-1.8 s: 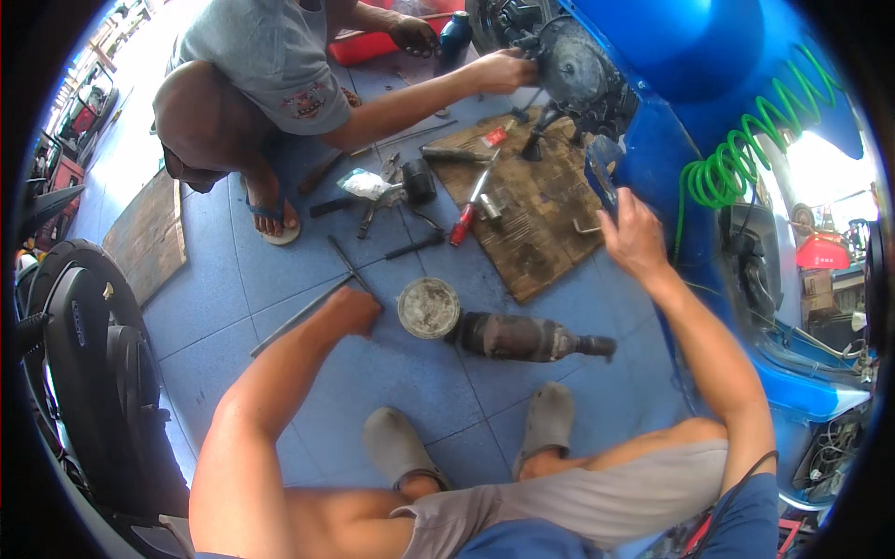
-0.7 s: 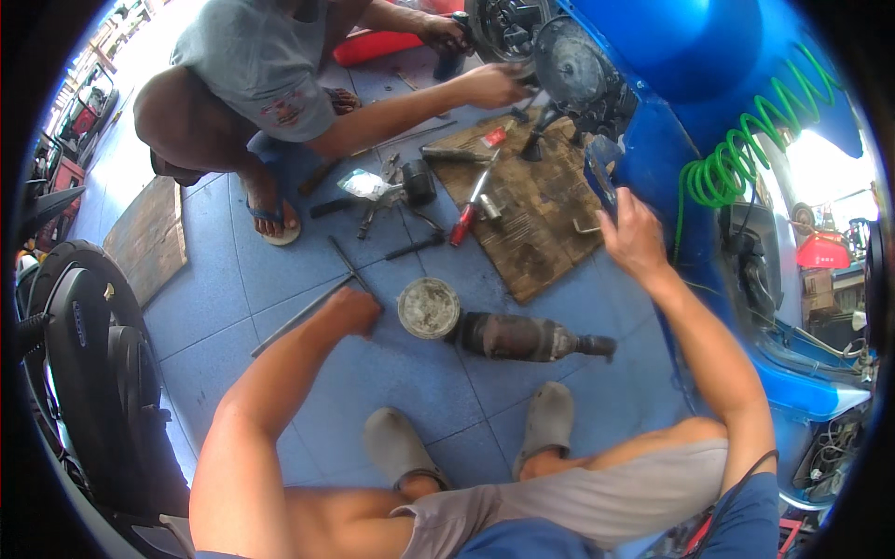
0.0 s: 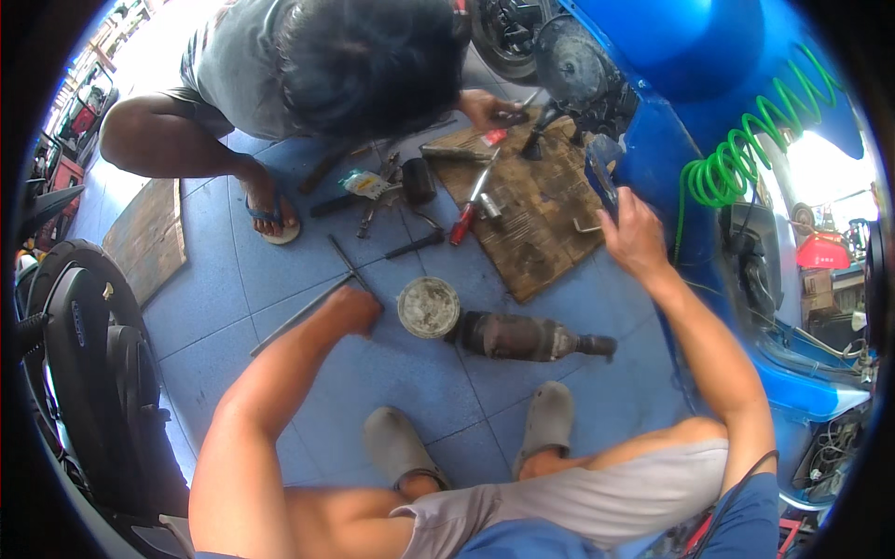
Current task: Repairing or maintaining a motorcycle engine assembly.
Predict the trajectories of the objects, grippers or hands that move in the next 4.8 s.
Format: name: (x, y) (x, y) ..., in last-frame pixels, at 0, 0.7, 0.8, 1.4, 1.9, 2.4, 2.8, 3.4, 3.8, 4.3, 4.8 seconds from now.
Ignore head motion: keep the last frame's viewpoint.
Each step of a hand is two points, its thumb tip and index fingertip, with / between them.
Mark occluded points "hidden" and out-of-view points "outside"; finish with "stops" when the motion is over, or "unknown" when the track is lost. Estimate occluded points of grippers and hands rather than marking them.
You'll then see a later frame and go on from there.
left hand: (364, 338)/(365, 321) (365, 339)/(366, 319) (365, 339)/(366, 319) (369, 339)/(369, 317) (369, 323)/(372, 316) (374, 326)/(374, 315) (374, 321)/(371, 315) (355, 325)/(353, 323) (341, 343)/(339, 344) (347, 343)/(344, 346) (348, 348)/(343, 345)

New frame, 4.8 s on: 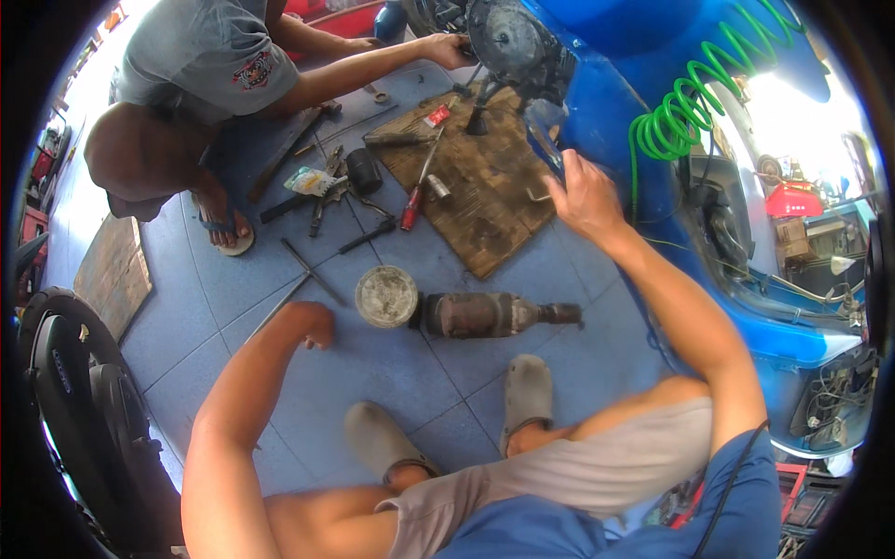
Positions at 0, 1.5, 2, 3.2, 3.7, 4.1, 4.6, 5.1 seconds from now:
left hand: (317, 349)/(313, 346) (321, 351)/(313, 342) (322, 347)/(315, 340) (331, 341)/(314, 340) (332, 338)/(315, 337) (341, 330)/(341, 325) (330, 326)/(321, 327) (330, 325)/(321, 323)

